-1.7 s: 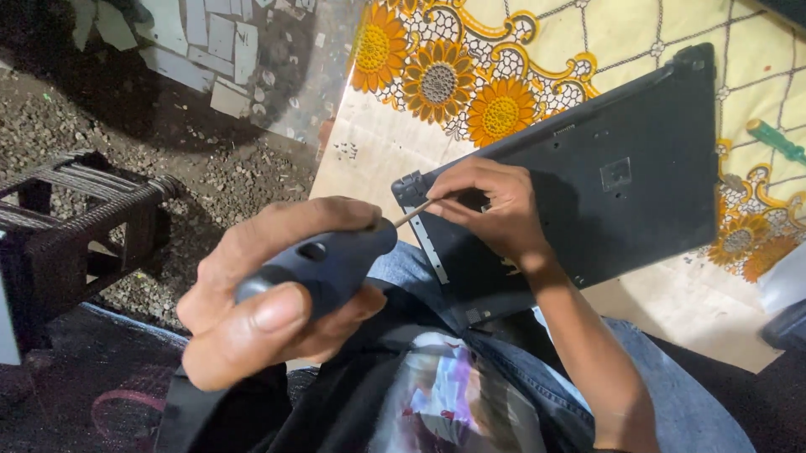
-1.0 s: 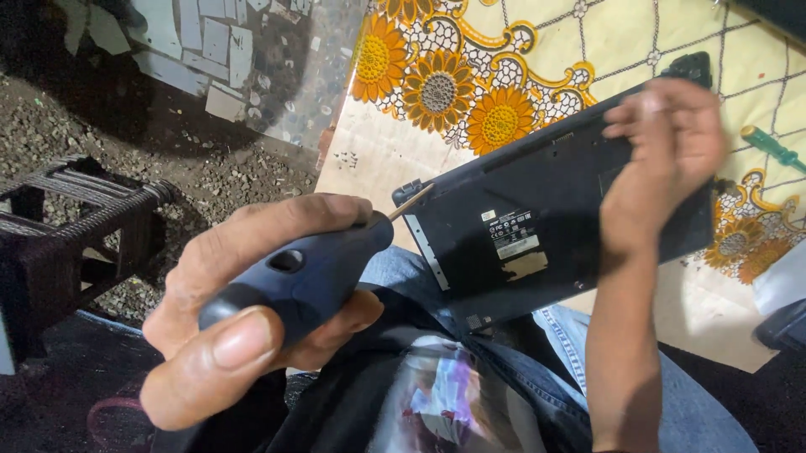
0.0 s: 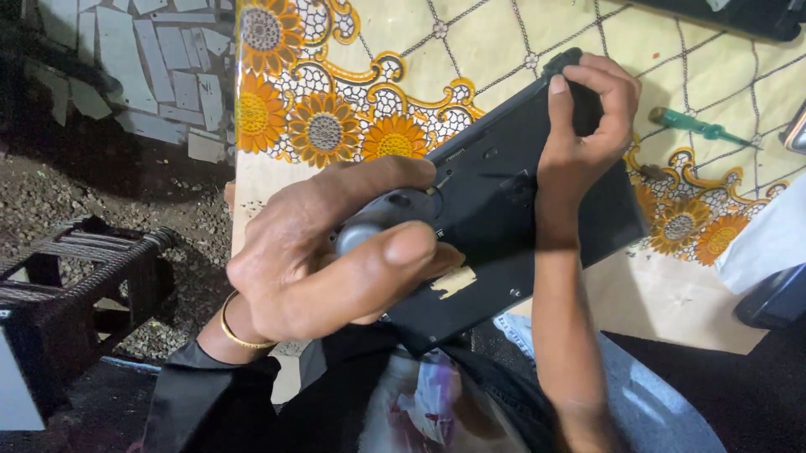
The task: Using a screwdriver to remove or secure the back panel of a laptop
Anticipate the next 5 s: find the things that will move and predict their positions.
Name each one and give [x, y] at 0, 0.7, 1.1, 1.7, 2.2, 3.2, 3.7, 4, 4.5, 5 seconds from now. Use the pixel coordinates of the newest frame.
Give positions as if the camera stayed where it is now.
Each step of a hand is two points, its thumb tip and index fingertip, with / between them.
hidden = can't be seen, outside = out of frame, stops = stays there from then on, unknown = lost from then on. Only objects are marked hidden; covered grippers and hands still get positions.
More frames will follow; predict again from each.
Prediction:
blue-handled screwdriver: [393, 220] [454, 199] [478, 215] [492, 267] [507, 253] [524, 259] [530, 262] [564, 213] [551, 228] [540, 242]
left hand: [438, 255]/[423, 244] [492, 222]/[502, 206] [515, 228]/[535, 234] [519, 288]/[542, 304] [494, 289]/[567, 260] [505, 333]/[583, 275] [547, 264]/[575, 241] [568, 264]/[574, 196] [591, 288]/[599, 243] [556, 272]/[643, 237]
right hand: [566, 79]/[566, 74] [569, 79]/[570, 75] [568, 79]/[569, 74] [566, 77]/[567, 76] [567, 78]/[570, 76] [475, 231]/[487, 205] [479, 197]/[522, 184] [505, 167]/[541, 183] [477, 171]/[509, 173] [488, 195]/[504, 198]

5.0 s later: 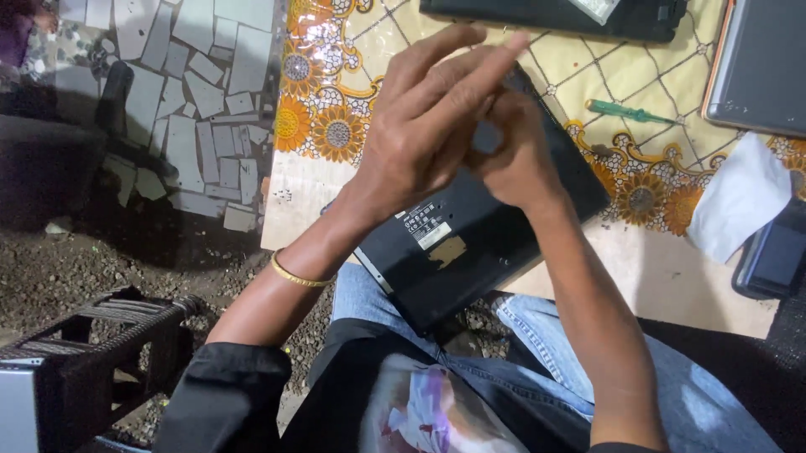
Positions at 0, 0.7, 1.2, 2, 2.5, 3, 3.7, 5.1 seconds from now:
blue-handled screwdriver: [486, 133] [482, 112] [483, 113] [459, 85] [280, 127] [373, 193] [382, 197] [506, 300]
tiny screw: hidden hidden hidden hidden hidden hidden [606, 227] [544, 269]
left hand: [478, 100]/[508, 46] [489, 91]/[486, 63] [480, 104]/[502, 53] [469, 108]/[494, 65] [274, 100]/[220, 56] [365, 154]/[351, 130] [377, 160]/[360, 133] [512, 313]/[465, 308]
right hand: [458, 139]/[467, 135] [459, 108]/[478, 105] [464, 90]/[465, 81] [438, 121]/[448, 111] [563, 164]/[563, 144] [638, 237]/[643, 233] [603, 228]/[611, 222] [556, 256]/[531, 273]

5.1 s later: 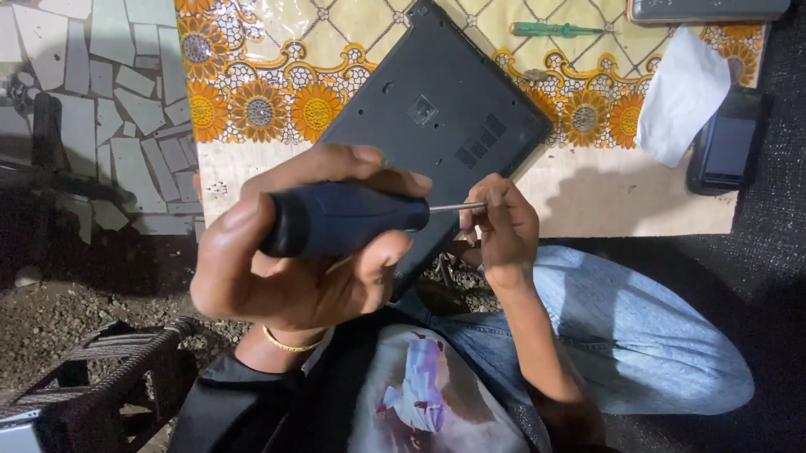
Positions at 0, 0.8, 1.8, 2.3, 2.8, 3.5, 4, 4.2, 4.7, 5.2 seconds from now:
blue-handled screwdriver: [359, 216] [353, 209] [345, 197] [337, 203] [338, 160] [345, 149] [363, 162] [361, 158] hidden hidden
tiny screw: [486, 205] [478, 206] [466, 195] [462, 195] [401, 165] hidden hidden hidden hidden hidden
left hand: [395, 236]/[266, 221] [396, 231]/[266, 209] [370, 227]/[293, 162] [360, 229]/[287, 167] [364, 173]/[335, 134] [369, 161]/[339, 117] [382, 173]/[358, 137] [393, 181]/[387, 142] [417, 194]/[446, 141] [424, 194]/[431, 111]
right hand: [493, 189]/[475, 213] [485, 192]/[464, 211] [477, 184]/[460, 195] [470, 186]/[455, 197] [473, 184]/[463, 195] [476, 177]/[467, 189] [476, 179]/[465, 191] [474, 178]/[463, 189] [419, 201]/[410, 151] [399, 182]/[418, 163]

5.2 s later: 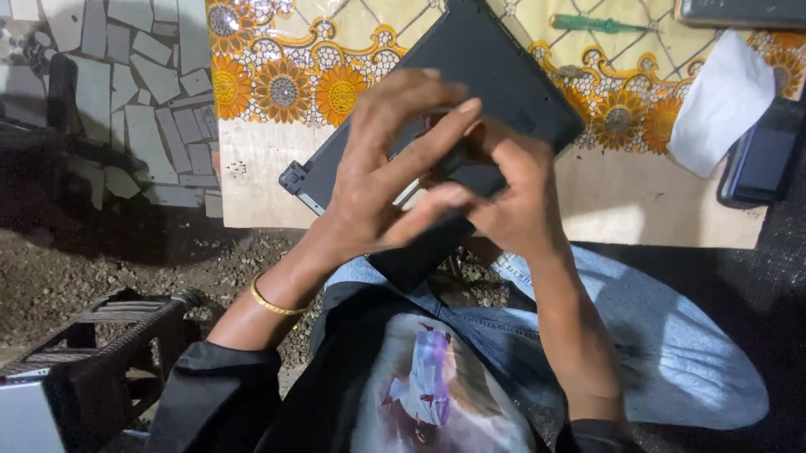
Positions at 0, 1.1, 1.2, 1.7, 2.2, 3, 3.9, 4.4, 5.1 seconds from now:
blue-handled screwdriver: hidden [466, 181] [436, 153] [446, 153] [441, 159] [434, 168] [351, 170] [342, 165] [307, 151]
black laptop: [479, 82] [479, 82] [479, 82] [479, 82] [479, 82] [479, 82] [479, 82] [478, 133] [426, 125]
left hand: [461, 196]/[474, 109] [452, 195]/[487, 133] [474, 188]/[486, 134] [469, 174]/[499, 147] [437, 185]/[485, 145] [443, 196]/[454, 168] [332, 116]/[322, 99] [319, 119]/[304, 96] [274, 102]/[257, 85]
right hand: [430, 179]/[449, 160] [436, 173]/[434, 138] [444, 174]/[436, 170] [443, 142]/[451, 134] [437, 164]/[471, 168] [419, 172]/[432, 145] [610, 164]/[626, 161] [536, 169]/[544, 159] [576, 140]/[591, 134]

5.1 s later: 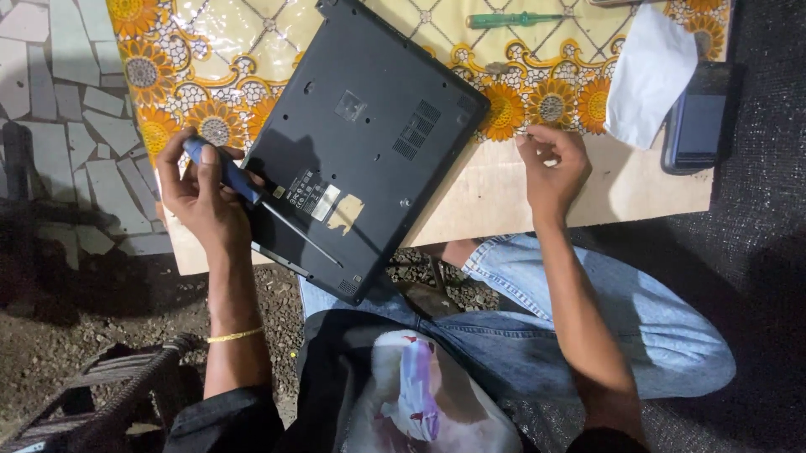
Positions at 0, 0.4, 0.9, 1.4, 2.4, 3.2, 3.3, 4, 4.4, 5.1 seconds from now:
blue-handled screwdriver: [248, 190] [248, 191] [225, 210] [220, 275] [269, 279] [345, 264] [349, 259] [316, 243] [301, 251] [300, 265]
left hand: [203, 148]/[185, 133] [205, 152]/[184, 135] [177, 193]/[134, 171] [212, 291]/[119, 274] [289, 300]/[180, 278] [369, 272]/[308, 270] [371, 264]/[312, 259] [329, 242]/[271, 230] [307, 246]/[242, 236] [303, 264]/[231, 260]
right hand: [518, 137]/[530, 130] [519, 126]/[522, 125] [437, 203]/[430, 216] [405, 229]/[398, 249] [414, 216]/[403, 234] [457, 208]/[443, 221] [460, 206]/[447, 217] [543, 154]/[546, 148] [531, 158]/[529, 154] [448, 195]/[440, 194]

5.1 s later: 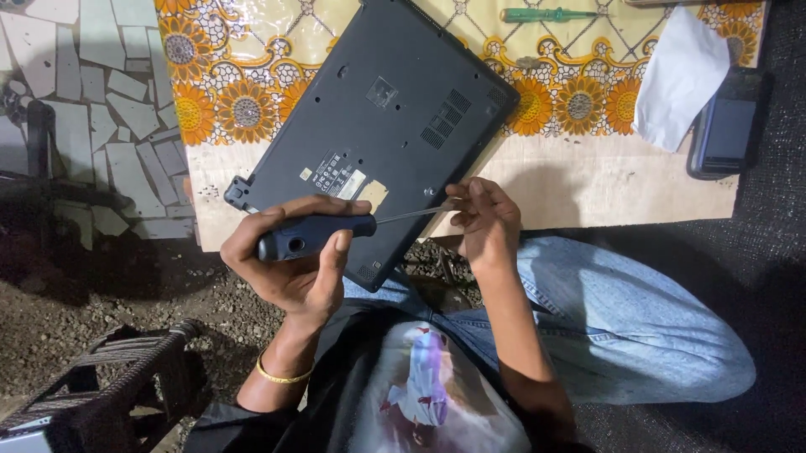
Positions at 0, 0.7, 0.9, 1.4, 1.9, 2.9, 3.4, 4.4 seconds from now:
blue-handled screwdriver: [340, 230] [342, 227] [345, 226] [348, 224] [351, 225] [234, 166] [231, 149] [224, 141]
tiny screw: [462, 204] [461, 197] [461, 197] [462, 200] [463, 198] [345, 144] [329, 132] [328, 134]
left hand: [342, 230]/[275, 219] [350, 230]/[279, 221] [353, 227]/[284, 219] [356, 226]/[292, 218] [358, 230]/[298, 223] [243, 161]/[167, 147] [256, 140]/[188, 124] [243, 132]/[171, 118]
right hand: [474, 184]/[465, 182] [474, 184]/[463, 200] [473, 183]/[462, 200] [474, 185]/[464, 208] [474, 185]/[465, 208] [470, 169]/[460, 181] stops

